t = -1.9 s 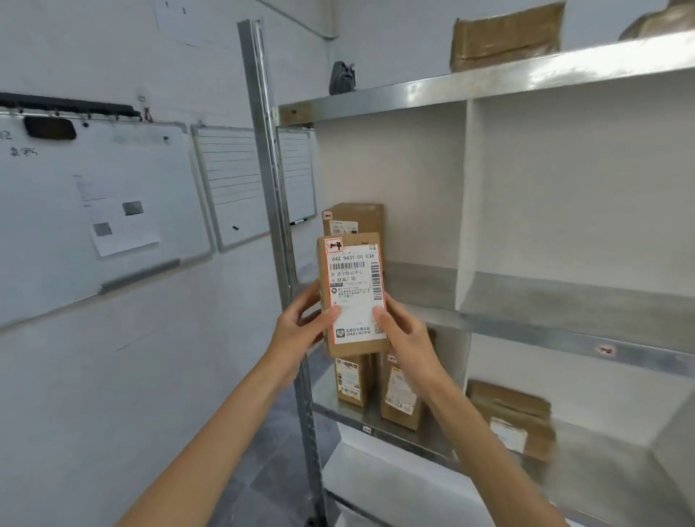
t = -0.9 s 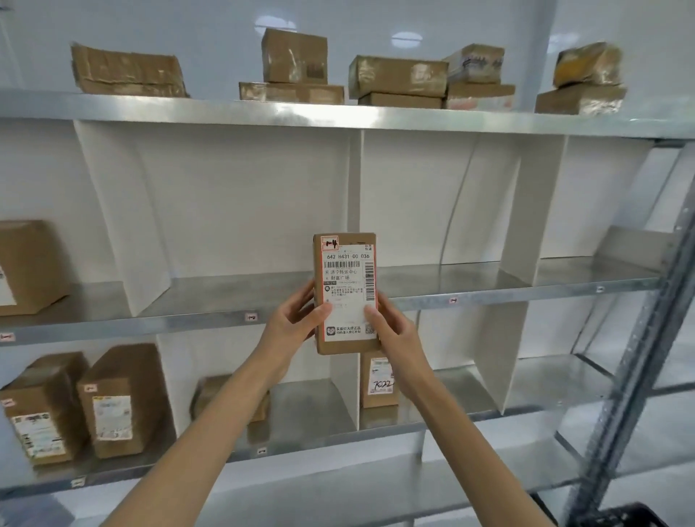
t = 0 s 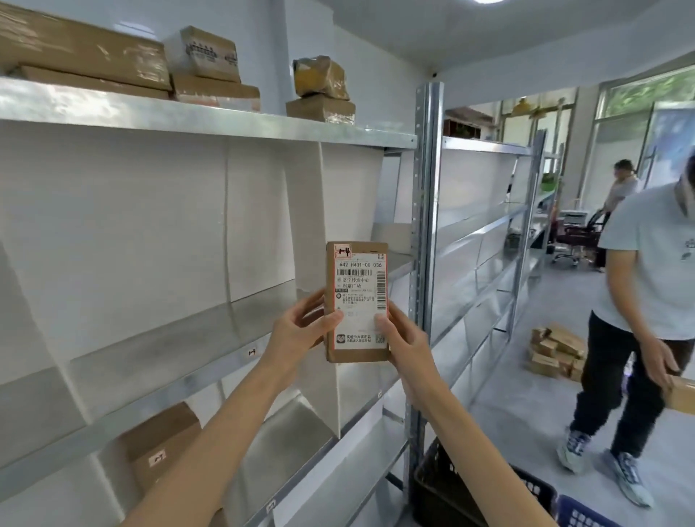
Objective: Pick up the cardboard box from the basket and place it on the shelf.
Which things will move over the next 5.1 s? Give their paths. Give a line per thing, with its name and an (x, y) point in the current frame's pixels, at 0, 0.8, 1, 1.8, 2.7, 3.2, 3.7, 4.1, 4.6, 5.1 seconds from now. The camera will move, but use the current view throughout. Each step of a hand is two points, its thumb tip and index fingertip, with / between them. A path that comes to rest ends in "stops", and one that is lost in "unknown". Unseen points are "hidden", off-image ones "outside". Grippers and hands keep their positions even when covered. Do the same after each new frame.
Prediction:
cardboard box with orange-edged label: (357, 302) (421, 263) (432, 255) (367, 242) (353, 250) (335, 250) (335, 250) (335, 250) (335, 250) hidden
left hand: (341, 314)/(332, 288) (409, 268)/(399, 256) (421, 260)/(408, 249) (359, 248)/(348, 239) (347, 262)/(339, 252) (328, 265)/(324, 253) (343, 268)/(325, 261) (378, 241)/(369, 238) (322, 294)/(316, 289) unknown
right hand: (376, 315)/(373, 296) (436, 273)/(433, 262) (444, 264)/(440, 254) (377, 249)/(372, 239) (360, 266)/(355, 251) (341, 267)/(337, 250) (350, 261)/(347, 248) (380, 237)/(372, 233) (341, 272)/(329, 283) outside

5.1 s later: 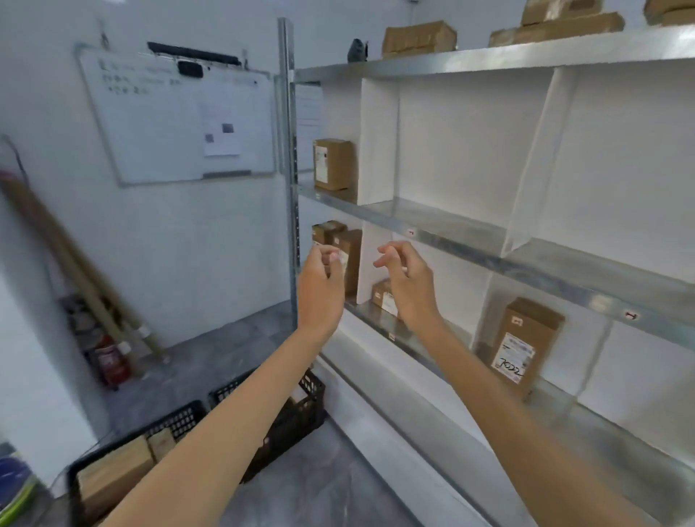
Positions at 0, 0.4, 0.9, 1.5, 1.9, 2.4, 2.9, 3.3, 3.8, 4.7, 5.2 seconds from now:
long cardboard box with 2-2 sticker: hidden (295, 393) (295, 393) (295, 393) (295, 393) (295, 393) (292, 391) (290, 389) (274, 347) (242, 212) (283, 189)
left hand: (333, 252)/(340, 250) (248, 272)/(252, 267) (226, 267)/(231, 266) (235, 272)/(239, 272) (252, 278)/(254, 278) (263, 337)/(266, 335) (280, 389)/(282, 390) (285, 394)/(287, 395) (272, 350)/(269, 353) (243, 218)/(234, 225) (283, 195)/(275, 198)
right hand: (388, 248)/(377, 251) (303, 261)/(297, 264) (268, 264)/(262, 268) (259, 272)/(258, 278) (274, 279)/(271, 283) (286, 342)/(286, 348) (286, 399)/(299, 387) (287, 405)/(297, 384) (274, 360)/(284, 340) (243, 229)/(256, 207) (278, 205)/(312, 185)

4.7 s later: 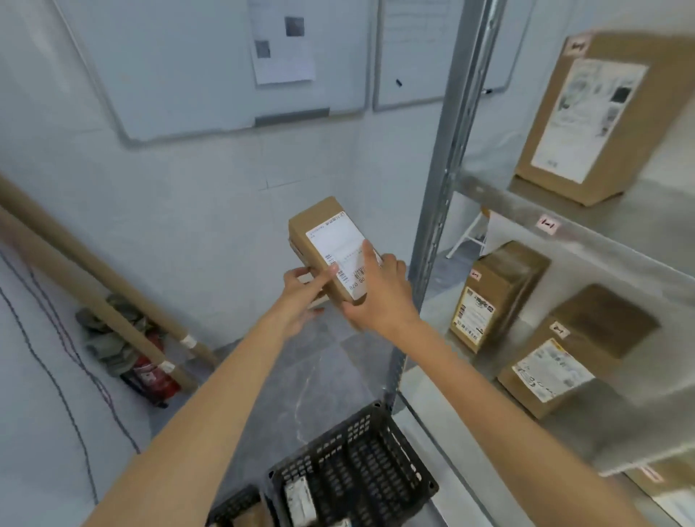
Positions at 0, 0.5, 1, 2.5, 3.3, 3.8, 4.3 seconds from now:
long cardboard box with 2-2 sticker: (336, 251) (508, 243) outside hidden hidden hidden hidden
left hand: (338, 267)/(314, 270) (499, 266)/(440, 240) unknown
right hand: (338, 299)/(368, 238) (509, 339)/(686, 260) unknown

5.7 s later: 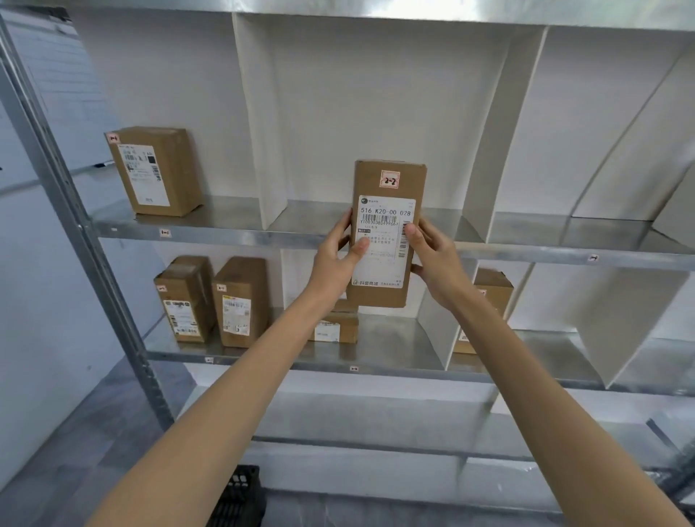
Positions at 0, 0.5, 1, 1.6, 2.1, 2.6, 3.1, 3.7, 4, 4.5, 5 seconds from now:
long cardboard box with 2-2 sticker: (384, 234) (383, 257) (395, 314) (395, 315) (394, 326) (391, 322) (389, 309) stops
left hand: (369, 236)/(352, 209) (368, 267)/(352, 239) (383, 325)/(372, 305) (386, 329)/(378, 314) (383, 340)/(379, 325) (380, 335)/(376, 322) (378, 324)/(376, 306) (363, 305)/(365, 296) (368, 281)/(367, 272) (340, 286)/(336, 275) (226, 349)/(226, 338)
right hand: (405, 227)/(400, 212) (402, 254)/(402, 235) (408, 318)/(413, 297) (408, 329)/(409, 308) (404, 335)/(407, 323) (400, 332)/(405, 320) (393, 317)/(402, 309) (416, 308)/(424, 298) (417, 282)/(420, 275) (376, 284)/(370, 282) (294, 329)/(282, 331)

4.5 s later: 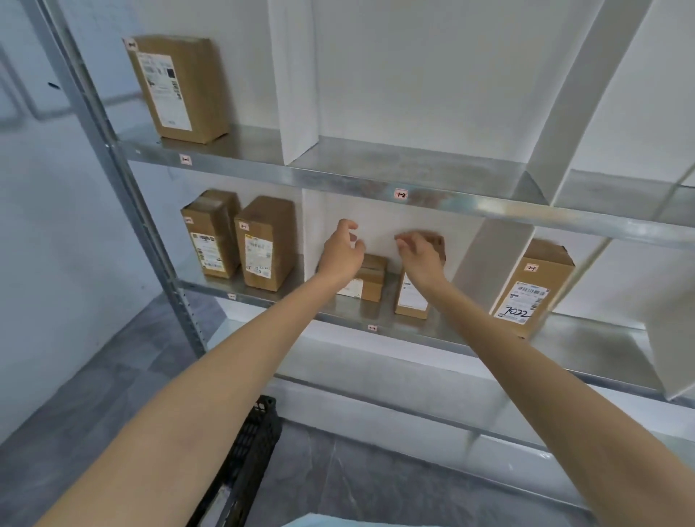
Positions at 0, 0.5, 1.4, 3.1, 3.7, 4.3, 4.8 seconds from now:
small taped cardboard box with 2-4 sticker: hidden (171, 516) (171, 516) (179, 500) (58, 378) outside (12, 136)
left hand: (359, 238)/(357, 225) (220, 289)/(222, 276) (5, 444)/(18, 437) (160, 500)/(151, 499) (37, 383)/(8, 375) outside outside
right hand: (401, 240)/(396, 238) (298, 278)/(287, 278) (87, 409)/(81, 417) (182, 496)/(181, 495) (63, 369)/(61, 367) outside (36, 150)/(41, 121)

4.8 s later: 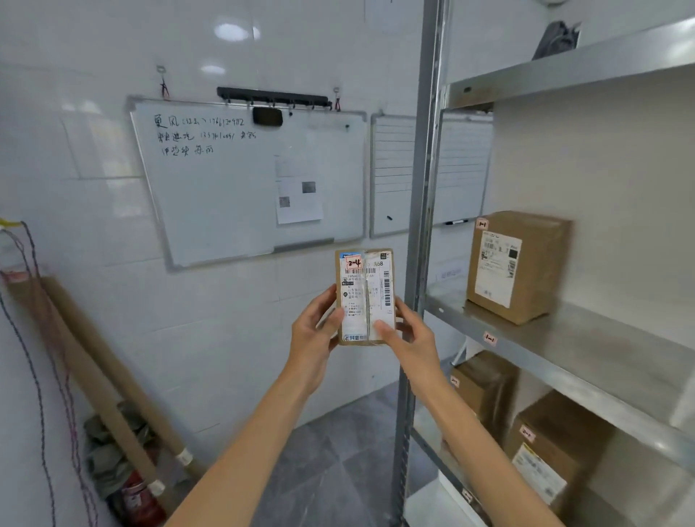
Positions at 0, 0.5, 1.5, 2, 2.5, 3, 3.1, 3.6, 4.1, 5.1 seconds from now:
small taped cardboard box with 2-4 sticker: (365, 297) (439, 363) hidden hidden hidden hidden hidden hidden hidden hidden
left hand: (342, 308)/(337, 288) (423, 354)/(423, 320) unknown
right hand: (377, 319)/(389, 293) (465, 387)/(494, 350) unknown

